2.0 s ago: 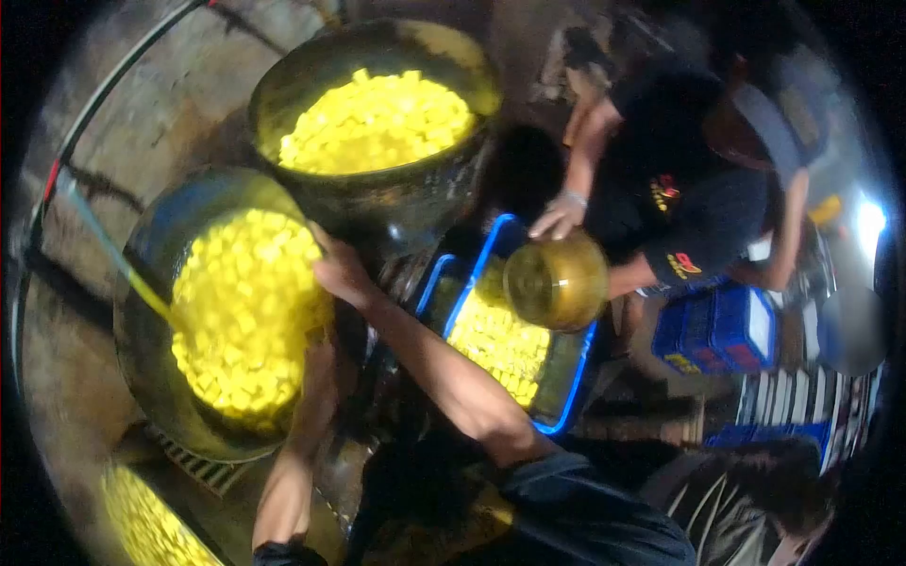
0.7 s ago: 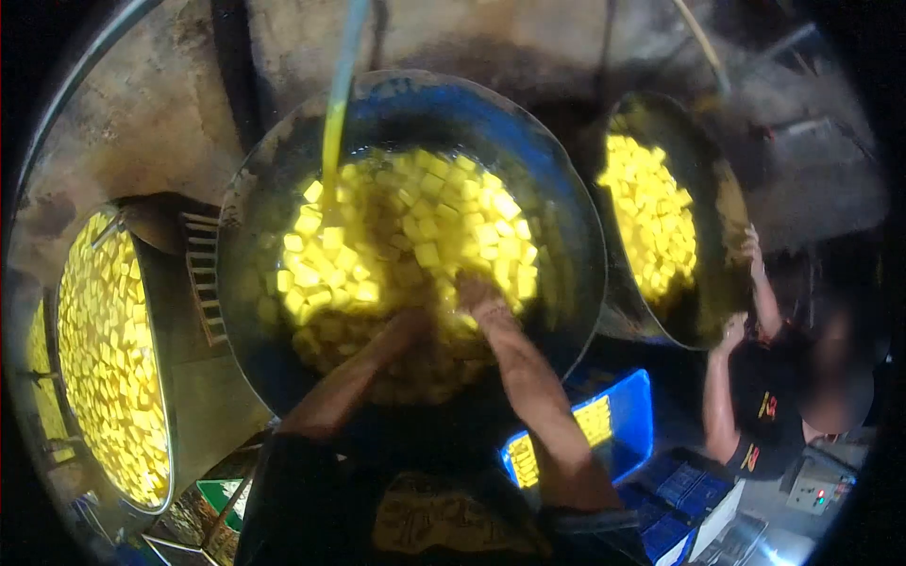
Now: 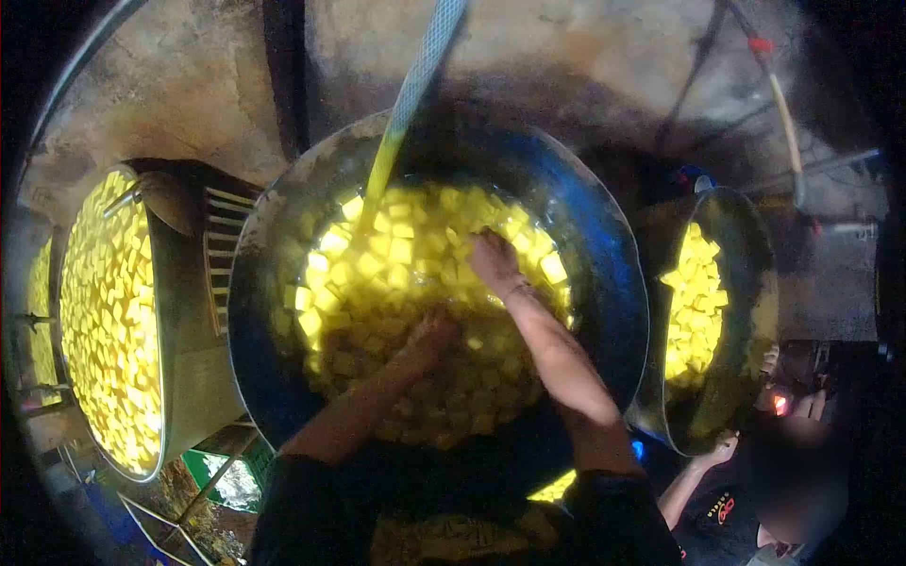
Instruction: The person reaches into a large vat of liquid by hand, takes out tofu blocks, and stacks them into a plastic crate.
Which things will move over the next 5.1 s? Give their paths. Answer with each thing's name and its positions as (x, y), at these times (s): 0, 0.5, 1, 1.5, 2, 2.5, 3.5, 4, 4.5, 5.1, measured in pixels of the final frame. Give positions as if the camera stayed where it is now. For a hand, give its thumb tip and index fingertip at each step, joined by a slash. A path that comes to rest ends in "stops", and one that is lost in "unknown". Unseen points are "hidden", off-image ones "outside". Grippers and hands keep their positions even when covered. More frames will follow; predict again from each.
stack of yellow tofu blocks: hidden (463, 286) (439, 297) (420, 316) (483, 337) (625, 554) (561, 494) hidden hidden hidden
left hand: (450, 335)/(451, 320) (412, 292)/(429, 293) (418, 278)/(437, 268) (393, 301)/(415, 297) (471, 306)/(493, 313) (656, 518)/(650, 485) (488, 421)/(480, 397) (435, 395)/(433, 386) (360, 283)/(385, 262) (384, 256)/(399, 246)
right hand: (472, 258)/(472, 246) (469, 283)/(469, 259) (429, 297)/(439, 271) (400, 258)/(393, 237) (470, 370)/(496, 322) outside/(634, 529) (552, 487)/(556, 485) (450, 349)/(452, 332) (439, 273)/(448, 262) (435, 256)/(439, 242)

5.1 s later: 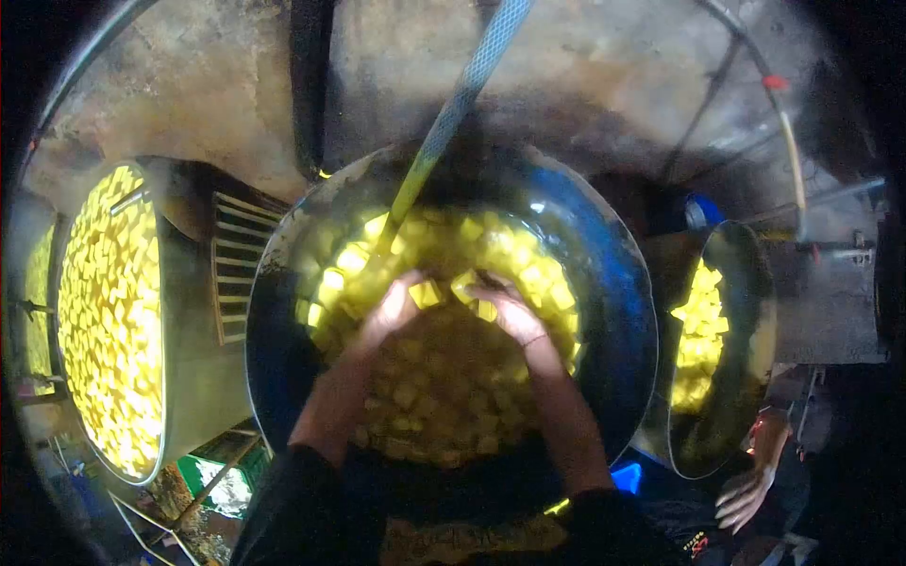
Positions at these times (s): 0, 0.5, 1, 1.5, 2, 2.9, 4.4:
stack of yellow tofu blocks: (450, 294) (444, 306) (425, 316) (484, 345) (655, 551) (497, 506) hidden
left hand: (426, 281)/(440, 271) (424, 290)/(441, 282) (403, 301)/(418, 293) (464, 309)/(483, 307) (678, 502)/(671, 489) (636, 475)/(647, 419) (450, 336)/(457, 314)
right hand: (477, 287)/(479, 271) (434, 314)/(449, 286) (445, 264)/(443, 244) (490, 369)/(500, 345) outside/(659, 532) (510, 485)/(520, 483) (446, 288)/(451, 265)

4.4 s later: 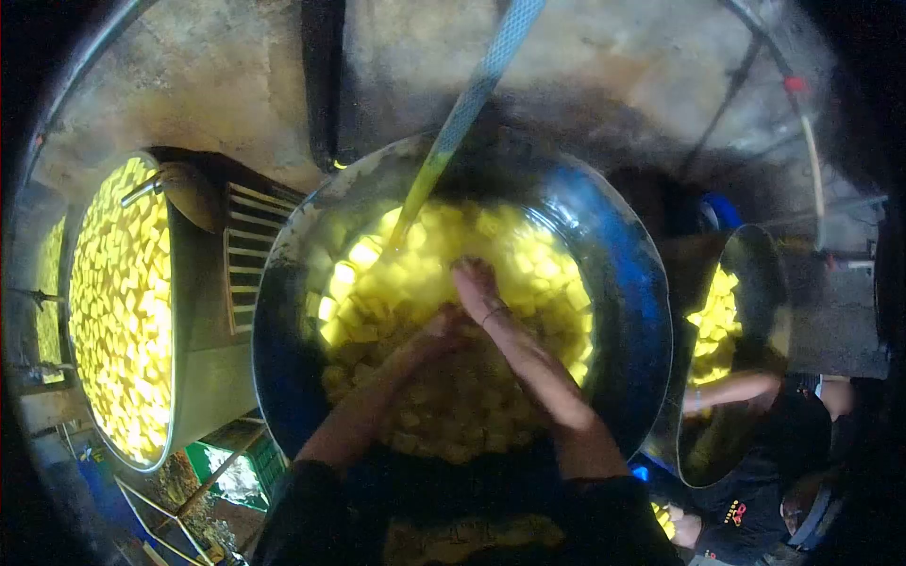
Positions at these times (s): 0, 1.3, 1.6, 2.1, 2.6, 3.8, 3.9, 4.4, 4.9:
stack of yellow tofu blocks: hidden (432, 307) (441, 311) (594, 438) (567, 531) hidden hidden hidden hidden
left hand: (462, 331)/(469, 308) (416, 284)/(431, 276) (425, 290)/(443, 280) (594, 374)/(626, 384) (628, 511)/(647, 479) (455, 426)/(458, 410) (461, 405)/(466, 398) (470, 402)/(474, 384) (513, 348)/(508, 330)
right hand: (458, 282)/(463, 259) (493, 270)/(490, 252) (518, 311)/(513, 289) (576, 464)/(613, 411) (580, 533)/(574, 520) (553, 478)/(556, 466) (509, 427)/(504, 411) (494, 382)/(491, 374) (497, 265)/(498, 252)

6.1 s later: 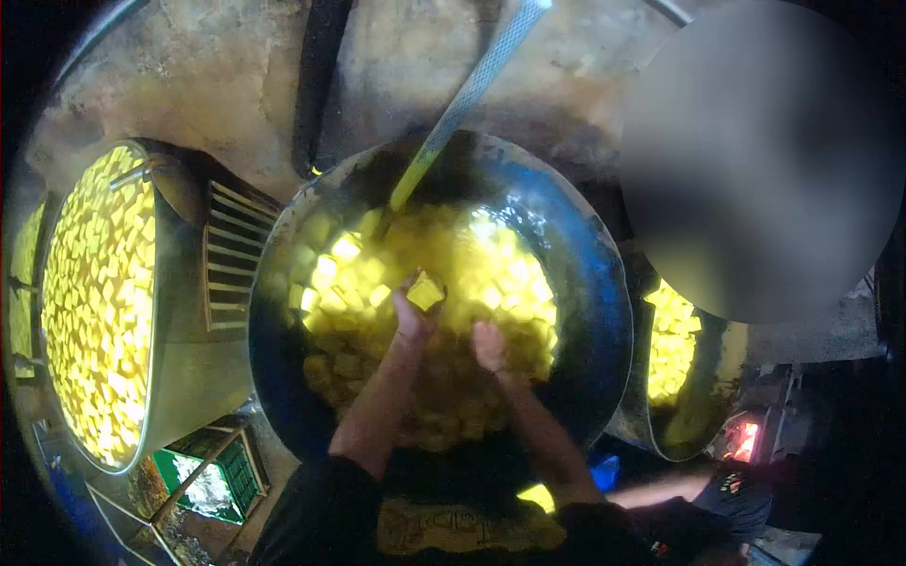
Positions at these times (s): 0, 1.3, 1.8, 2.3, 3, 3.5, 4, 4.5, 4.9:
stack of yellow tofu blocks: (425, 291) (562, 507) hidden hidden hidden hidden hidden hidden hidden
stack of yellow tofu blocks: hidden hidden hidden hidden hidden (422, 302) (444, 299) (446, 317) (448, 329)
left hand: (410, 276)/(421, 269) (620, 469)/(640, 432) (597, 472)/(622, 431) (445, 401)/(447, 388) (452, 344)/(442, 326) (427, 302)/(420, 294) (420, 280)/(440, 272) (422, 307)/(437, 296) (427, 309)/(450, 308)
right hand: (467, 326)/(476, 330) (558, 511)/(570, 502) (490, 461)/(495, 465) (613, 467)/(622, 459) (478, 342)/(481, 343) (455, 280)/(463, 264) (445, 305)/(450, 284) (367, 293)/(380, 282) (435, 288)/(428, 276)

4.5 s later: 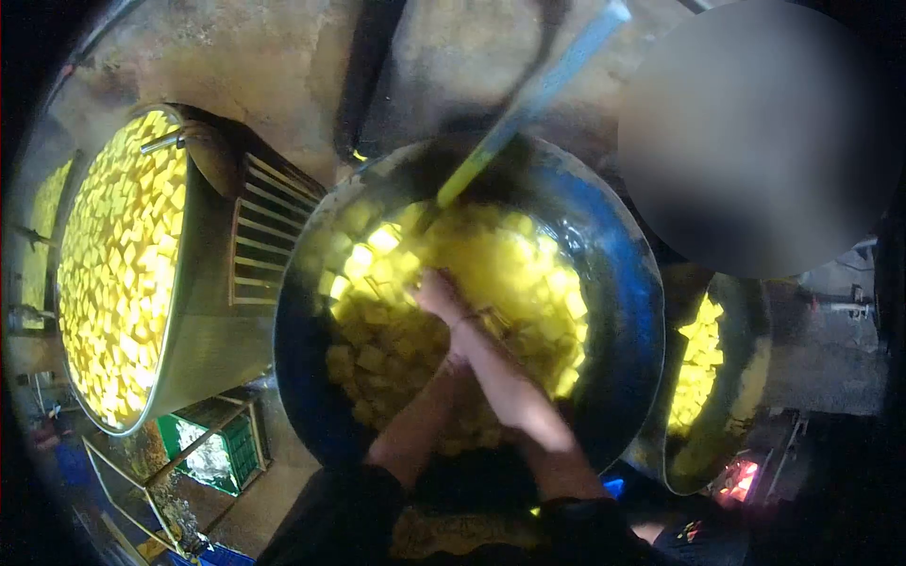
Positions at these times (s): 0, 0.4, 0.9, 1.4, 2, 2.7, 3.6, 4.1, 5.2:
stack of yellow tofu blocks: (480, 322) (480, 333) (573, 383) (579, 547) (500, 520) hidden hidden hidden hidden
stack of yellow tofu blocks: hidden hidden hidden hidden hidden hidden hidden (478, 294) (444, 325)
left hand: (457, 309)/(473, 299) (461, 311)/(484, 312) (586, 355)/(597, 355) (633, 507)/(638, 472) (575, 491)/(602, 461) (442, 423)/(449, 407) (481, 308)/(477, 300) (450, 276)/(458, 273) (429, 307)/(443, 306)
right hand: (402, 288)/(416, 278) (477, 294)/(471, 281) (557, 399)/(585, 354) (587, 546)/(584, 535) (502, 507)/(512, 513) (500, 389)/(513, 376) (466, 271)/(469, 261) (495, 301)/(494, 282) (452, 270)/(454, 256)

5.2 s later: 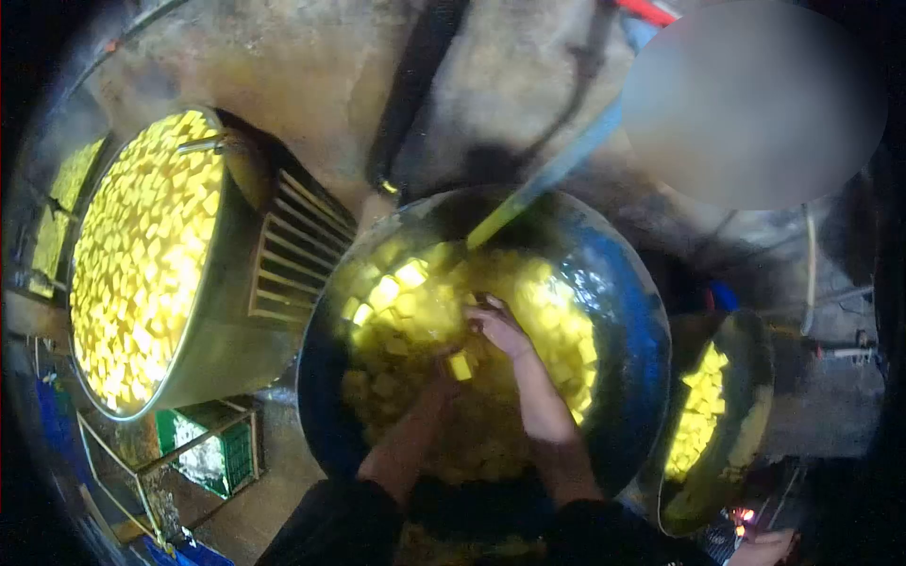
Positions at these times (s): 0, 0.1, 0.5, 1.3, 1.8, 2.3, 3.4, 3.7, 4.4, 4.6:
stack of yellow tofu blocks: (462, 364) (469, 358) (566, 399) (548, 536) hidden hidden hidden hidden hidden hidden
stack of yellow tofu blocks: hidden hidden hidden hidden hidden hidden hidden (501, 328) (472, 339) (458, 341)
left hand: (448, 344)/(462, 345) (458, 340)/(472, 341) (553, 365)/(570, 372) (612, 529)/(646, 510) (623, 493)/(642, 469) (463, 434)/(471, 421) (490, 341)/(495, 332) (481, 312)/(486, 307) (456, 315)/(476, 317) (442, 317)/(456, 315)
right hand: (477, 312)/(478, 299) (517, 325)/(509, 310) (554, 427)/(583, 394) (551, 532)/(546, 533) (523, 520)/(535, 519) (543, 445)/(543, 425) (515, 294)/(523, 288) (518, 336)/(517, 317) (475, 289)/(487, 279) (486, 279)/(494, 267)

